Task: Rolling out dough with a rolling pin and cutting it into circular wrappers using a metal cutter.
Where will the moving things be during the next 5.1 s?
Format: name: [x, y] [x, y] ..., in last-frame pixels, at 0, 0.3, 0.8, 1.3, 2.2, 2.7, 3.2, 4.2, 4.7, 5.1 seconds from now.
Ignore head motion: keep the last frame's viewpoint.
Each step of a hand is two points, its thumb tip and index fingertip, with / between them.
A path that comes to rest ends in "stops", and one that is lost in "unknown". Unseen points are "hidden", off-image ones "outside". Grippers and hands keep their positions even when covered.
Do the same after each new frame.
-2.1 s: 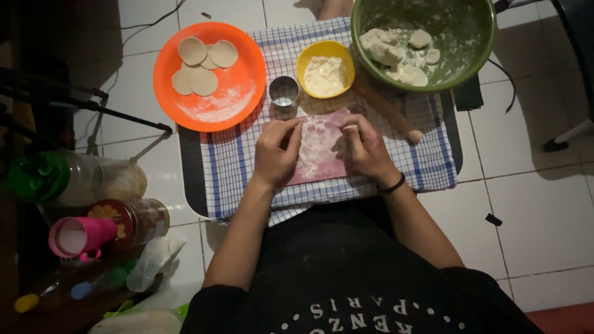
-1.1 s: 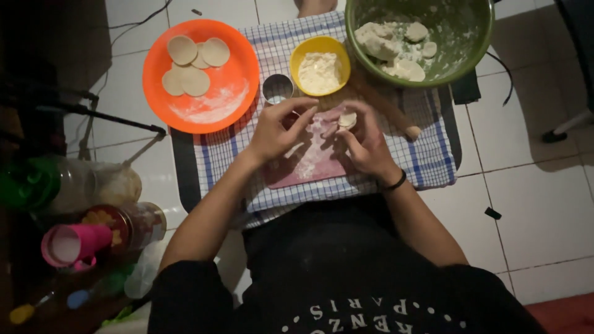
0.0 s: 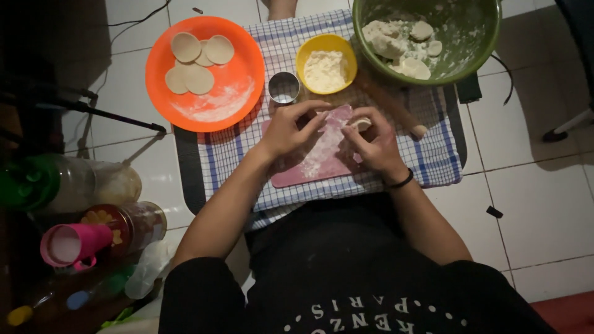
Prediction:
small piece of dough: [361, 123] [359, 122] [357, 117] [353, 120] [348, 116] [333, 129] [317, 109] [318, 113] [319, 116] [323, 111]
left hand: [326, 119]/[331, 107] [325, 120]/[330, 108] [325, 118]/[330, 108] [326, 120]/[331, 108] [328, 125]/[330, 110] [333, 131]/[331, 124] [321, 111]/[319, 91] [321, 113]/[324, 100] [323, 118]/[325, 108] [316, 106]/[321, 101]
right hand: [349, 128]/[351, 117] [353, 127]/[348, 115] [346, 126]/[344, 100] [346, 126]/[354, 94] [342, 126]/[359, 88] [329, 142]/[348, 96] [343, 125]/[374, 80] [348, 124]/[345, 127] [331, 133]/[334, 119] [321, 127]/[321, 107]

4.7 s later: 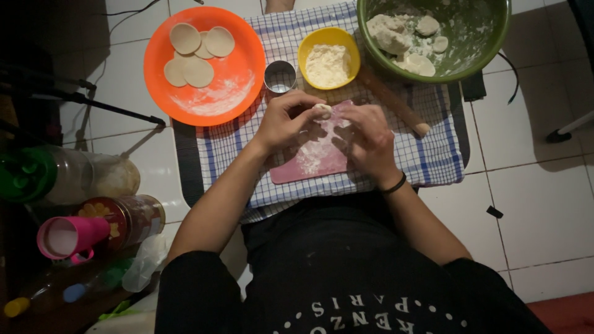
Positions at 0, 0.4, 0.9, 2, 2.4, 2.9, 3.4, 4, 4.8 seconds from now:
small piece of dough: [322, 111] [326, 106] hidden [348, 121] [342, 138] [348, 129] [353, 127] [352, 134] [354, 126]
left hand: [326, 114]/[328, 104] [319, 101]/[324, 96] [313, 104]/[320, 105] [315, 96]/[319, 96] [314, 99]/[317, 97] stops
right hand: [334, 129]/[337, 115] [323, 122]/[324, 102] [323, 67]/[328, 71] [346, 125]/[340, 112] [349, 130]/[334, 129] [353, 128]/[336, 125] [347, 131]/[343, 115] [347, 133]/[338, 138] [349, 127]/[340, 117]

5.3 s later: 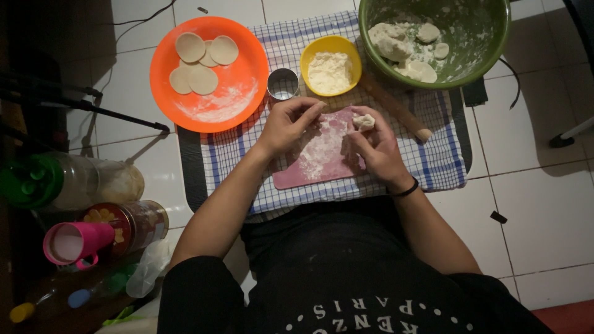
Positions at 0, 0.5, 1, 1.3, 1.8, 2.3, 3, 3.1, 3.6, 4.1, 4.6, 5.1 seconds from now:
right hand: [353, 131]/[354, 108] [358, 129]/[355, 107] [368, 132]/[356, 140] [368, 128]/[348, 128] [364, 130]/[348, 106] [369, 124]/[351, 108] [362, 126]/[356, 116] [346, 135]/[352, 109] [358, 126]/[357, 103] [361, 126]/[351, 125] [358, 128]/[352, 110] [359, 127]/[350, 131]

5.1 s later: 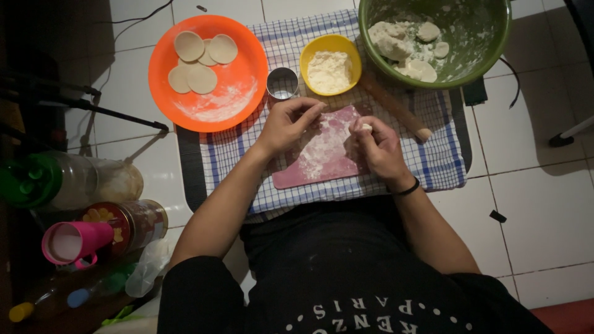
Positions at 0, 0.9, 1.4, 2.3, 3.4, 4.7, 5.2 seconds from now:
small piece of dough: [366, 128] [374, 137] [362, 130] hidden [353, 134] hidden [362, 133]
right hand: [358, 127]/[350, 130] [399, 111]/[364, 136] [388, 113]/[350, 116] [330, 81]/[328, 76] [345, 135]/[341, 124] [373, 129]/[360, 145] [370, 128]/[356, 118]

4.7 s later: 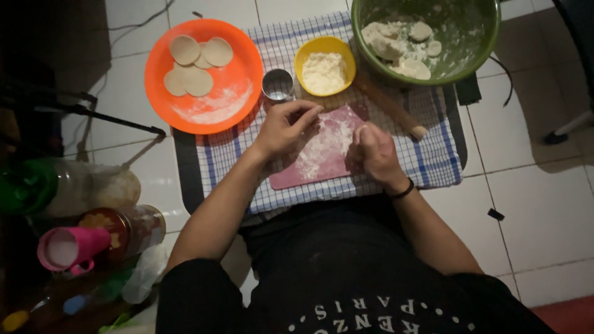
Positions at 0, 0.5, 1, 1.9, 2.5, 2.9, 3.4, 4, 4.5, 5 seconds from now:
small piece of dough: hidden [356, 132] [359, 133] [362, 129] [365, 127] [357, 132] [364, 132] [339, 134] [328, 124] [330, 130]
left hand: [318, 113]/[323, 111] [321, 116]/[325, 113] [320, 116]/[324, 113] [319, 115]/[322, 112] [319, 115]/[323, 112] [319, 115]/[323, 113] [319, 115]/[323, 114] [335, 136]/[340, 122] [323, 127]/[322, 123] [332, 136]/[328, 130]
right hand: [367, 128]/[355, 145] [364, 127]/[350, 117] [360, 133]/[349, 128] [377, 130]/[361, 161] [360, 126]/[354, 123] [363, 125]/[351, 120] [363, 128]/[352, 131] [333, 140]/[325, 110] [342, 137]/[337, 130] [353, 129]/[361, 145]

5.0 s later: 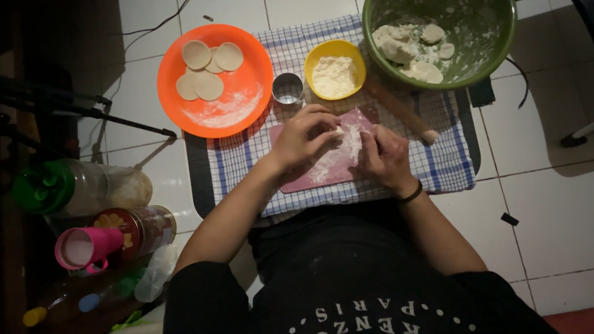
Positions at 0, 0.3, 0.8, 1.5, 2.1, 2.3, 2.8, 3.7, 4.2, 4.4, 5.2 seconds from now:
small piece of dough: [338, 132] [338, 134] [337, 134] [333, 125] [334, 127] [333, 126] [333, 128] [328, 122] [325, 119] [325, 118] [330, 122]
left hand: [340, 138]/[336, 132] [338, 138]/[342, 122] [338, 140]/[340, 130] [333, 131]/[334, 120] [333, 133]/[335, 126] [332, 133]/[335, 124] [333, 133]/[335, 125] [328, 126]/[333, 119] [327, 119]/[330, 111] [328, 121]/[330, 112] [332, 131]/[334, 117]
right hand: [361, 131]/[369, 147] [351, 140]/[363, 154] [357, 133]/[359, 146] [358, 130]/[368, 152] [443, 39]/[445, 35] [454, 36]/[455, 3] [356, 79]/[348, 78] [340, 78]/[335, 78] [345, 140]/[345, 139] [348, 132]/[352, 130] [336, 144]/[344, 145]

